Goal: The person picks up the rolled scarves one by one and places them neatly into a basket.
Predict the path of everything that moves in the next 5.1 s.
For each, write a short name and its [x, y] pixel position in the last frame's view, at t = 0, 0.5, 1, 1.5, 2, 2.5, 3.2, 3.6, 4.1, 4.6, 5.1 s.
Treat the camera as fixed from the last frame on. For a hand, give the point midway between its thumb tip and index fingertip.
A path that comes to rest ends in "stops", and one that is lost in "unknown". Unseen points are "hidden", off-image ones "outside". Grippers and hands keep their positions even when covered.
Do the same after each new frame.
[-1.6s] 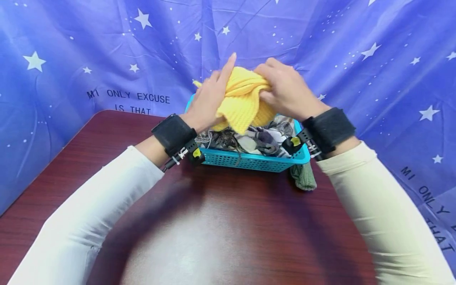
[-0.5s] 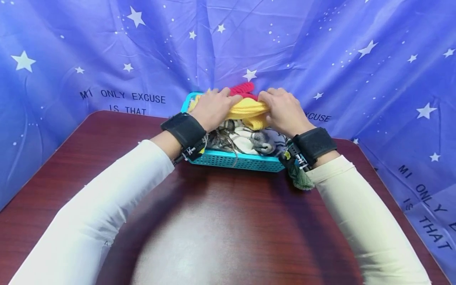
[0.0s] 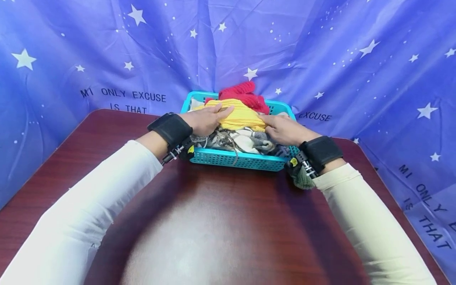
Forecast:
left hand: [231, 115] [229, 111] [217, 115] [218, 117] unknown
right hand: [267, 119] [278, 108] [291, 127] [288, 126] unknown

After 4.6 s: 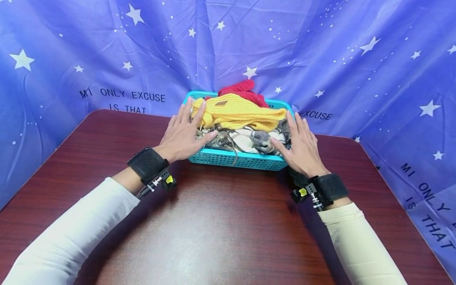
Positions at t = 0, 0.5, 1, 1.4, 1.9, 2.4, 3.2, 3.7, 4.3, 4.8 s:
green knitted scarf: [301, 177] [301, 177] [301, 177] [301, 177] [301, 177] [301, 177] [301, 177] [301, 177] [310, 151] [321, 149]

